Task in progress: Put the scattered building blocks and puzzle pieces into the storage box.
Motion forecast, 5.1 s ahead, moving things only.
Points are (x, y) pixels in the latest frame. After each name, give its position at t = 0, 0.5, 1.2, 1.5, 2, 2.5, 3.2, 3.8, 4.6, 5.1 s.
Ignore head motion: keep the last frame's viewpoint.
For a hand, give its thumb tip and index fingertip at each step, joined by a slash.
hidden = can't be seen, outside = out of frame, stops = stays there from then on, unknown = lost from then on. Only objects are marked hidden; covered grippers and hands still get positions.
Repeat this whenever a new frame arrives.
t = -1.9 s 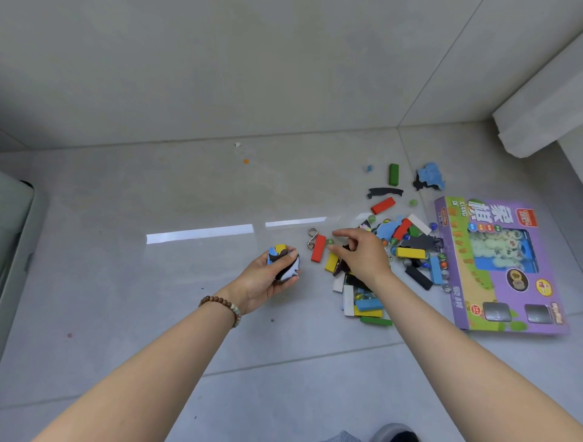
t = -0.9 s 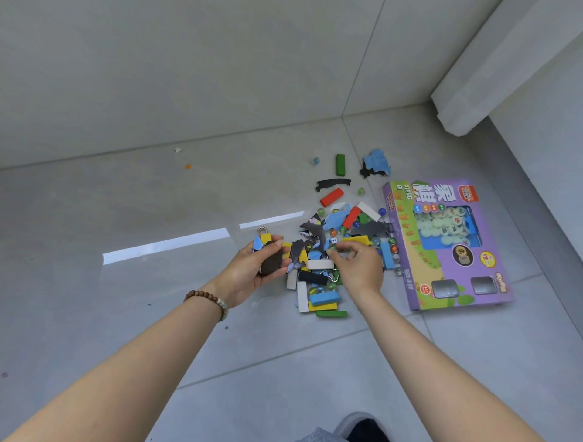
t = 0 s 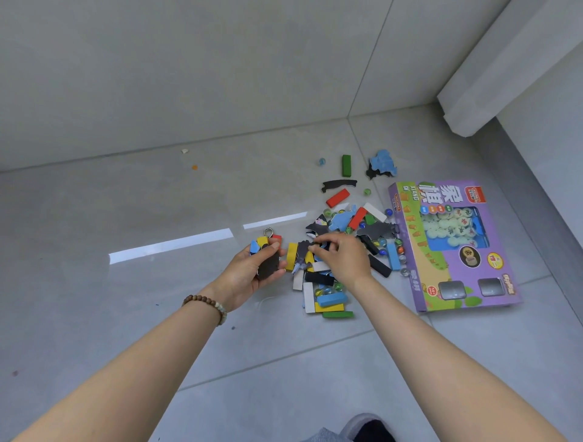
bunch of puzzle pieces with blue and yellow blocks: (265, 258) (272, 239) (262, 205) (265, 202) (262, 202) (253, 186) (251, 177) (189, 136) outside hidden
blue dolphin puzzle piece: (342, 219) (339, 221) hidden hidden hidden hidden (310, 199) stops
small handful of glass marbles: hidden hidden (329, 213) (331, 210) (321, 202) (312, 193) (329, 165) (281, 122) outside hidden
left hand: (277, 243)/(281, 241) (283, 226)/(287, 224) (273, 194)/(276, 192) (277, 191)/(279, 189) (272, 191)/(276, 189) (264, 174)/(267, 173) (261, 167)/(263, 166) (202, 121)/(206, 121) outside outside
right hand: (310, 244)/(312, 240) (345, 208)/(346, 209) (323, 213)/(327, 207) (323, 211)/(326, 207) (311, 202)/(316, 189) (303, 190)/(305, 186) (316, 156)/(321, 156) (272, 103)/(267, 106) outside outside

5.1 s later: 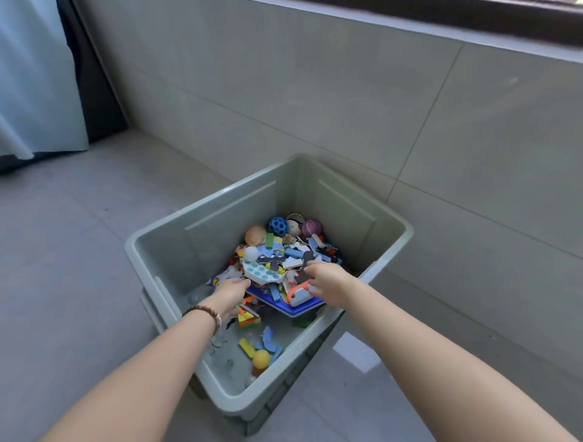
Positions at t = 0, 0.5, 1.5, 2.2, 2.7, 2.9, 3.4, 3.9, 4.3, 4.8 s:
left hand: (249, 281)/(248, 283) (394, 266)/(375, 257) outside outside outside outside outside outside outside outside
right hand: (305, 274)/(302, 269) (551, 331)/(561, 299) outside outside outside outside outside outside outside outside

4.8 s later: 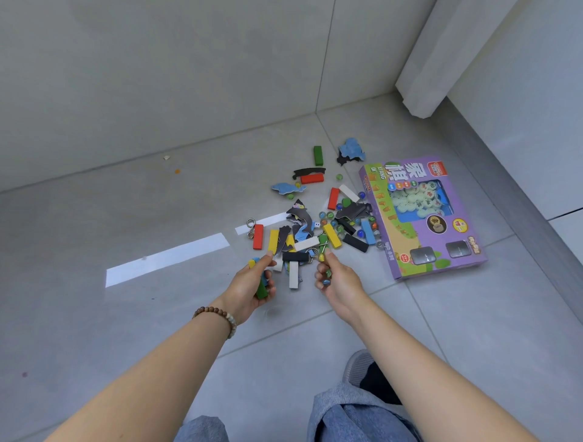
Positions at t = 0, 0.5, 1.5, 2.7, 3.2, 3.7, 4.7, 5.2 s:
bunch of green, blue and yellow blocks: (261, 284) (265, 279) (266, 266) (211, 240) hidden outside hidden hidden
few glass marbles: (325, 273) (360, 252) (349, 239) (312, 233) outside hidden hidden hidden
left hand: (271, 250)/(276, 263) (278, 246)/(281, 256) (278, 236)/(280, 247) (226, 202)/(224, 225) unknown
right hand: (324, 251)/(320, 262) (335, 238)/(340, 242) (331, 236)/(339, 234) (307, 218)/(307, 229) outside outside (301, 212)/(322, 181) (305, 244)/(333, 228)

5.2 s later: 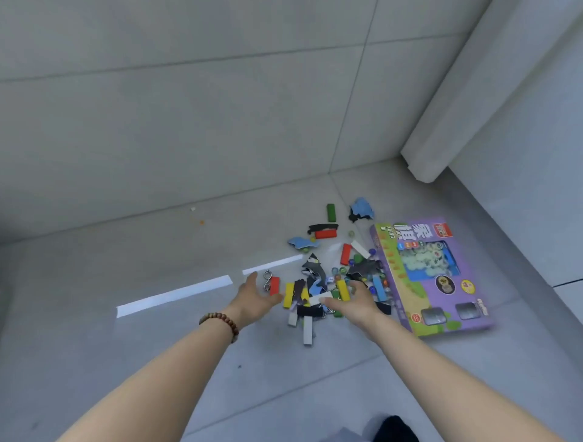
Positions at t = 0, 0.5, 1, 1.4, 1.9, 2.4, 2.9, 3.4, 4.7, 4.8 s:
bundle of mixed blocks, puzzle pieces and metal rings: (304, 293) (299, 297) (305, 301) (307, 298) (267, 258) outside outside outside hidden hidden
black wooden block: (311, 311) (311, 311) (301, 324) (319, 336) stops
left hand: (284, 291)/(254, 270) (290, 305)/(274, 283) (294, 297)/(292, 291) (302, 293)/(303, 289) (258, 257)/(256, 248) outside outside outside (293, 266)/(289, 259) (293, 266)/(292, 261)
right hand: (321, 300)/(346, 283) (312, 305)/(330, 293) (305, 295)/(315, 291) (306, 290)/(305, 283) (264, 247)/(257, 243) outside outside (56, 225)/(71, 176) (327, 286)/(326, 276) (328, 286)/(327, 278)

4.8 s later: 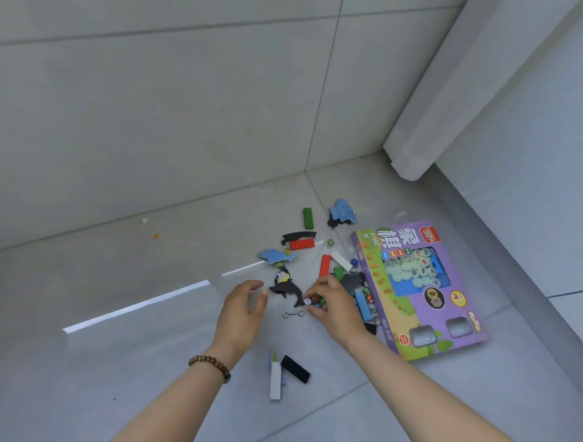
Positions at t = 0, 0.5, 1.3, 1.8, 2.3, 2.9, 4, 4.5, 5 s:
handful of marbles with a white die: (315, 301) (322, 303) (269, 324) (249, 309) (247, 302) (245, 293) (276, 290) (251, 322) (229, 376)
left hand: (264, 288)/(263, 280) (275, 300)/(288, 302) (264, 299)/(279, 310) (242, 284)/(264, 289) (226, 265)/(243, 276) (240, 272)/(259, 274) (274, 267)/(290, 273) (253, 293)/(261, 308) (233, 349)/(244, 360)
right hand: (305, 306)/(304, 296) (309, 305)/(309, 299) (328, 306)/(328, 293) (290, 268)/(291, 262) (266, 264)/(270, 247) (282, 256)/(280, 251) (314, 256)/(313, 249) (299, 347)/(299, 312) (323, 381)/(322, 376)

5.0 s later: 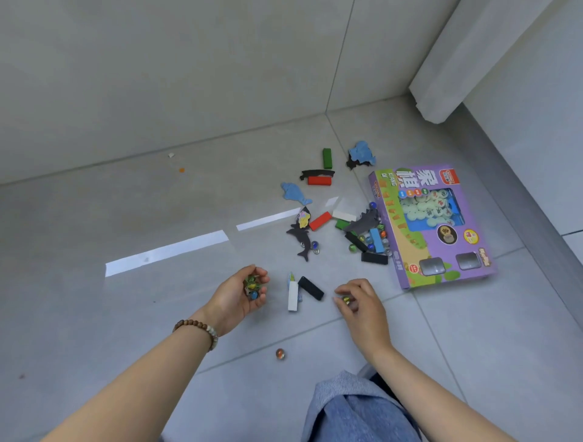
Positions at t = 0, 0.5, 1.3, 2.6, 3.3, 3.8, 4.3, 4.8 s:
handful of marbles with a white die: (252, 286) (258, 315) (252, 316) (255, 302) (235, 290) (223, 294) (222, 297) (219, 280)
white wooden block: (292, 295) (292, 295) (291, 293) (339, 274) hidden hidden hidden hidden
black wooden block: (311, 288) (311, 288) (306, 285) (333, 265) (317, 249) (313, 253) (313, 256) (308, 237)
black dolphin puzzle piece: (302, 239) (302, 239) (302, 239) (302, 239) (298, 247) (301, 250) (302, 252) (292, 224)
dark blue glass marble: (314, 244) (314, 244) (314, 244) (327, 257) hidden hidden hidden hidden
left hand: (256, 266)/(266, 273) (262, 285)/(270, 302) (253, 282)/(257, 302) (256, 269)/(267, 282) (235, 259)/(246, 269) (222, 262)/(234, 272) (221, 265)/(232, 276) (216, 247)/(229, 260)
right hand: (335, 300)/(335, 295) (292, 310)/(297, 302) (282, 293)/(307, 273) (324, 251)/(324, 254) (297, 252)/(306, 260) (298, 256)/(306, 265) (301, 258)/(308, 265) (283, 233)/(290, 244)

